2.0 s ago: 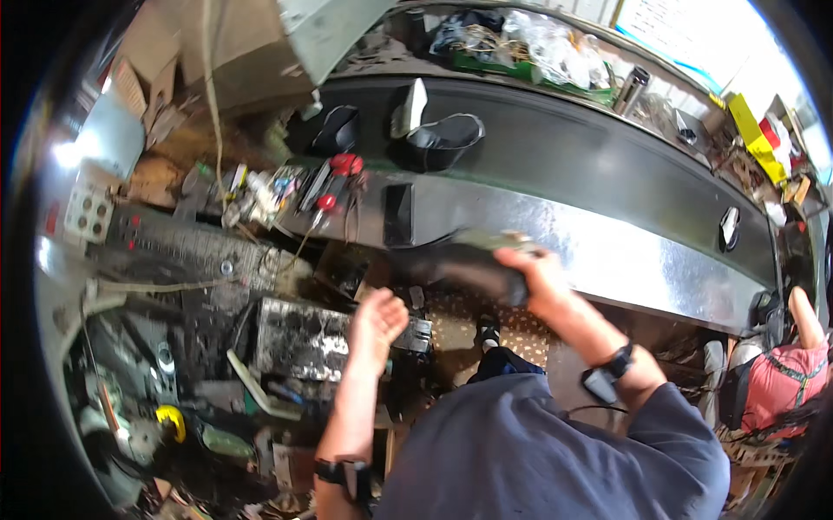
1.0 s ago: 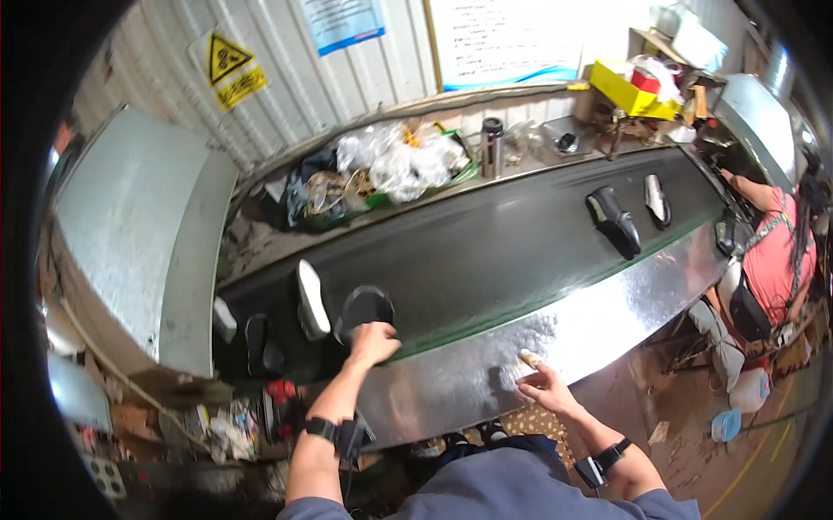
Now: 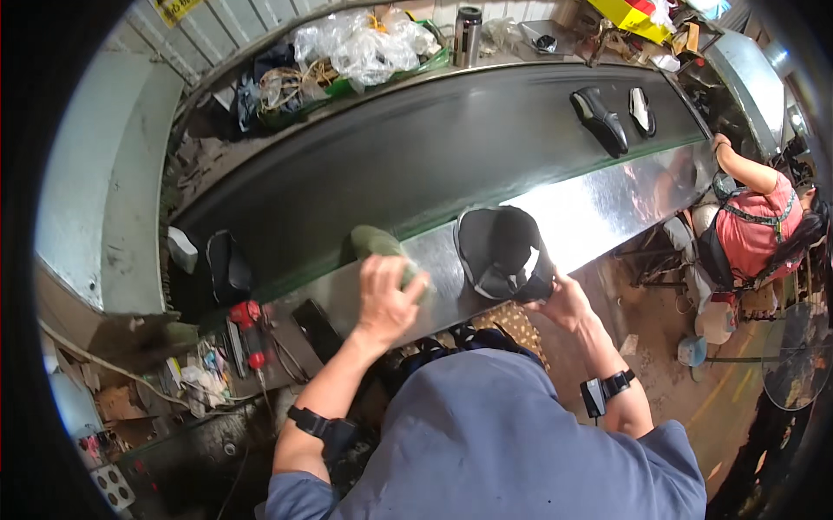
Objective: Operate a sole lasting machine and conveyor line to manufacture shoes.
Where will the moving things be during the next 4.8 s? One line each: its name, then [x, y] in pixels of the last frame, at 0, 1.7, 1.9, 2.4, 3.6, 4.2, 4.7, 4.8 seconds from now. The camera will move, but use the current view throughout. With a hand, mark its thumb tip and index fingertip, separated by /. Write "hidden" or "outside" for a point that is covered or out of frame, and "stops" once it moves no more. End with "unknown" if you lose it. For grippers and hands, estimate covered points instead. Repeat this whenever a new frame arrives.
black leather shoe upper: [504, 252] [445, 298] [427, 310] [351, 453] outside outside outside outside
green shoe last with white insole: [385, 256] [483, 322] [473, 336] [420, 463] outside outside outside outside
left hand: [413, 296]/[424, 278] [416, 266]/[394, 272] [388, 282]/[379, 291] [288, 476]/[288, 470] outside outside outside outside
right hand: [550, 268]/[533, 263] [490, 346]/[485, 302] [481, 337]/[476, 283] [354, 438]/[339, 425] outside outside outside outside

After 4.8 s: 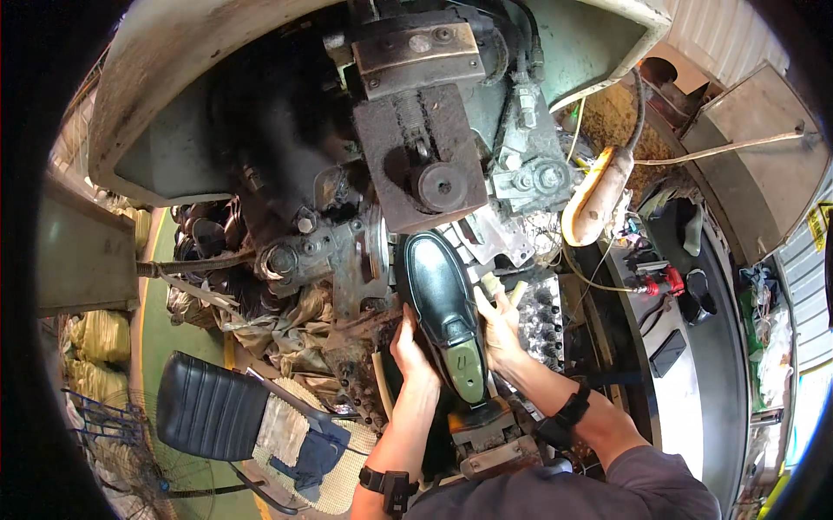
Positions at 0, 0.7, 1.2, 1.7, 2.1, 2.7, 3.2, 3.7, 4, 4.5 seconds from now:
black leather shoe on a green last: hidden hidden hidden [437, 428] [405, 462] [635, 423] [727, 499] stops
black leather shoe upper: [698, 296] [698, 296] [698, 296] [698, 296] [698, 296] [698, 296] [698, 296] [698, 296] [709, 357] [692, 411]
green shoe last with white insole: [692, 231] [692, 231] [692, 231] [692, 231] [692, 231] [692, 231] [692, 231] [692, 231] [692, 231] [703, 255]
left hand: [406, 308]/[422, 301] [340, 371]/[323, 363] [447, 391]/[450, 376] [440, 436]/[431, 414] [271, 428]/[293, 407] [622, 383]/[618, 382] [617, 413]/[619, 396] [699, 366]/[703, 354] [714, 379]/[713, 374] [687, 279]/[681, 249]
right hand: [478, 289]/[486, 274] [566, 294]/[572, 284] [585, 308]/[592, 296] [588, 318]/[590, 304] [504, 494]/[514, 443] [666, 449]/[672, 424] [711, 475]/[711, 472] [659, 461]/[669, 453] [690, 463]/[688, 462] [690, 457]/[677, 472]

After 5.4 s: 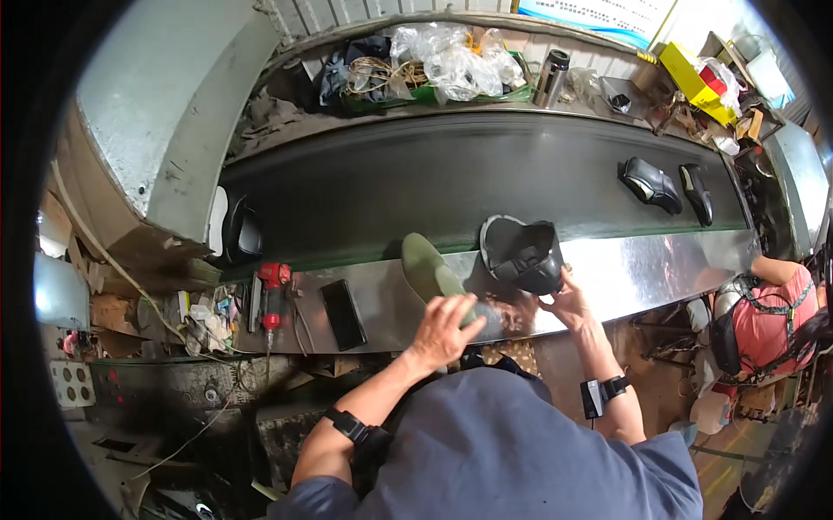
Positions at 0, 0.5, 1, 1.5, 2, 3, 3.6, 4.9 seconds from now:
black leather shoe upper: [522, 253] [515, 253] [475, 296] [449, 284] [467, 307] outside outside outside
green shoe last with white insole: [435, 276] [447, 290] [502, 297] [475, 316] [496, 339] outside outside outside
left hand: [464, 330]/[480, 319] [494, 274]/[483, 270] [409, 229]/[438, 253] [418, 247]/[410, 250] [449, 276]/[419, 276] [253, 517]/[261, 512] outside outside
right hand: [564, 269]/[555, 261] [586, 301]/[569, 290] [529, 340]/[530, 318] [475, 348]/[499, 312] [494, 366]/[505, 327] [320, 501]/[325, 495] outside/[260, 516] [255, 502]/[252, 479]

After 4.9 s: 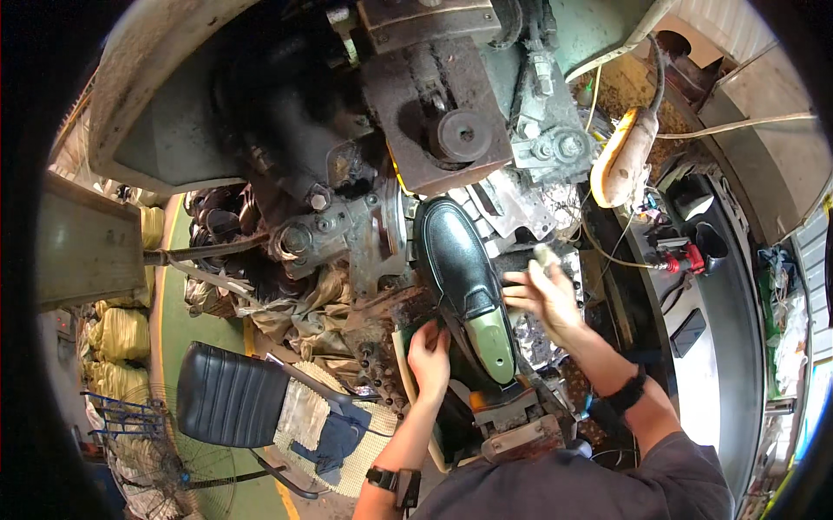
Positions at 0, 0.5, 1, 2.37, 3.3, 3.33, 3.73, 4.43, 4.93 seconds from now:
black leather shoe upper: hidden [448, 407] [511, 442] [744, 460] stops
green shoe last with white insole: hidden hidden [493, 472] [744, 461] stops
black leather shoe upper: [457, 264] [462, 280] [462, 280] [462, 280] hidden hidden hidden hidden hidden
black leather shoe upper: [707, 244] [707, 244] [707, 244] [707, 244] [733, 402] [730, 402] [719, 418] [682, 402] [668, 392]
green shoe last with white insole: [696, 205] [696, 205] [696, 205] [696, 205] [705, 229] [706, 231] [755, 336] [742, 423] [711, 421]
left hand: [446, 335]/[433, 322] [461, 412]/[447, 398] [395, 443]/[429, 374] [684, 322]/[680, 304] [675, 245]/[678, 213] [677, 248]/[681, 216] [713, 349]/[725, 351] [734, 353]/[725, 373] [713, 359]/[709, 356]
right hand: [533, 264]/[535, 252] [575, 286]/[569, 269] [611, 418]/[560, 402] [661, 435]/[664, 426] [700, 449]/[698, 447] [699, 450]/[696, 447] [712, 450]/[706, 444] [696, 451]/[706, 443] [671, 427]/[691, 429]

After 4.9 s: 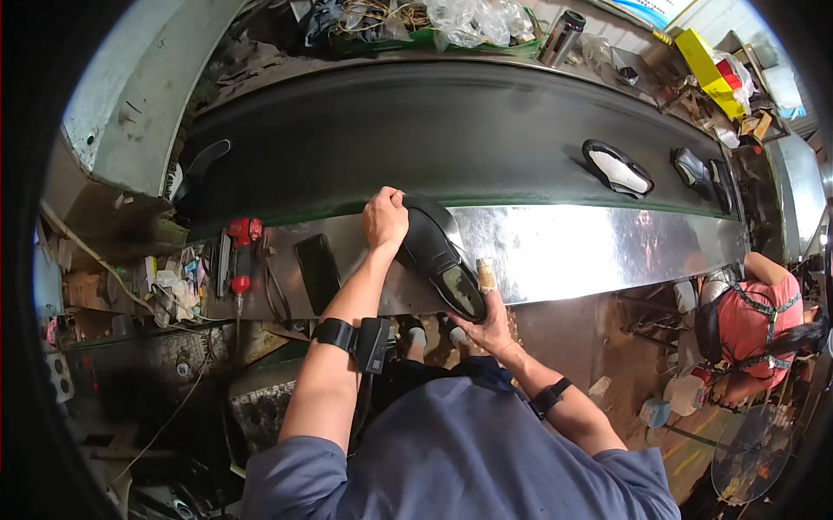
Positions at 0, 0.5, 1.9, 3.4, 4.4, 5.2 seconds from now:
black leather shoe upper: [432, 247] [451, 281] [265, 505] outside outside outside
green shoe last with white insole: [459, 289] [487, 323] outside outside outside outside
left hand: [394, 195]/[391, 198] [441, 241]/[411, 236] outside outside outside/[263, 518] outside
right hand: [453, 318]/[475, 281] [481, 348]/[491, 304] outside/[255, 513] [246, 509]/[238, 500] [245, 503]/[239, 488] [248, 512]/[265, 518]

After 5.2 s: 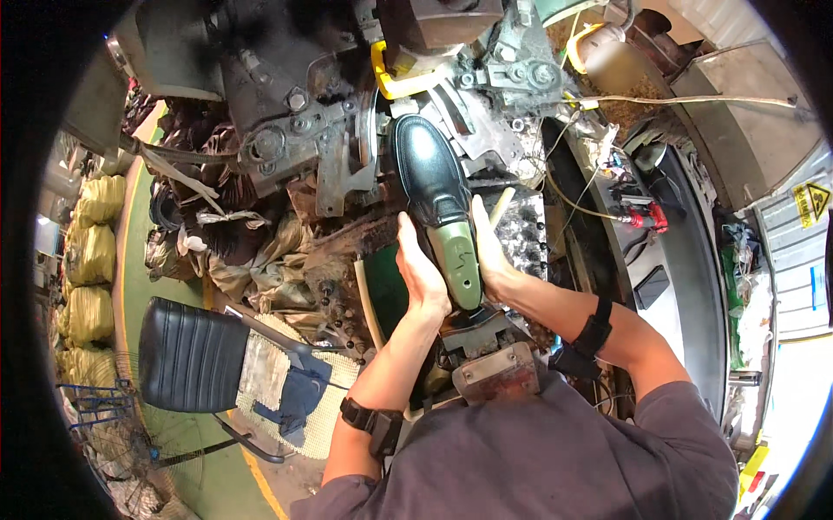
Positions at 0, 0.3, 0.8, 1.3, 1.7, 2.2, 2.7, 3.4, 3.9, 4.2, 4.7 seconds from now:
black leather shoe upper: hidden hidden hidden [393, 392] [415, 394] [648, 342] [704, 431] [706, 440] stops
green shoe last with white insole: hidden hidden hidden [437, 420] [517, 437] [664, 374] [705, 438] stops
black leather shoe upper: [431, 175] [441, 170] [447, 191] [447, 191] [447, 191] [447, 191] [447, 191] hidden hidden hidden hidden
green shoe last with white insole: [457, 263] [471, 253] [476, 260] [476, 260] [476, 260] [476, 260] [476, 260] hidden hidden hidden hidden
black leather shoe upper: hidden hidden hidden hidden hidden [676, 208] [676, 208] [680, 219] [672, 337] [674, 359] [668, 385]
green shoe last with white insole: hidden hidden hidden hidden hidden [669, 175] [669, 175] [669, 175] [676, 181] [655, 179] [699, 319]
left hand: [401, 213]/[438, 200] [407, 203]/[441, 188] [466, 323]/[466, 306] [389, 377]/[369, 342] [359, 339]/[364, 310] [627, 288]/[617, 284] [634, 354]/[629, 345] [672, 228]/[682, 221] [669, 214]/[671, 196] [639, 185]/[641, 172] [677, 324]/[690, 329]
right hand: [478, 199]/[435, 216] [490, 205]/[450, 211] [547, 215]/[537, 203] [524, 311]/[514, 276] [525, 432]/[553, 354] [649, 395]/[677, 357] [700, 439]/[699, 438] [650, 415]/[663, 413] [678, 353]/[681, 363] [682, 381]/[676, 384] [672, 412]/[659, 415]

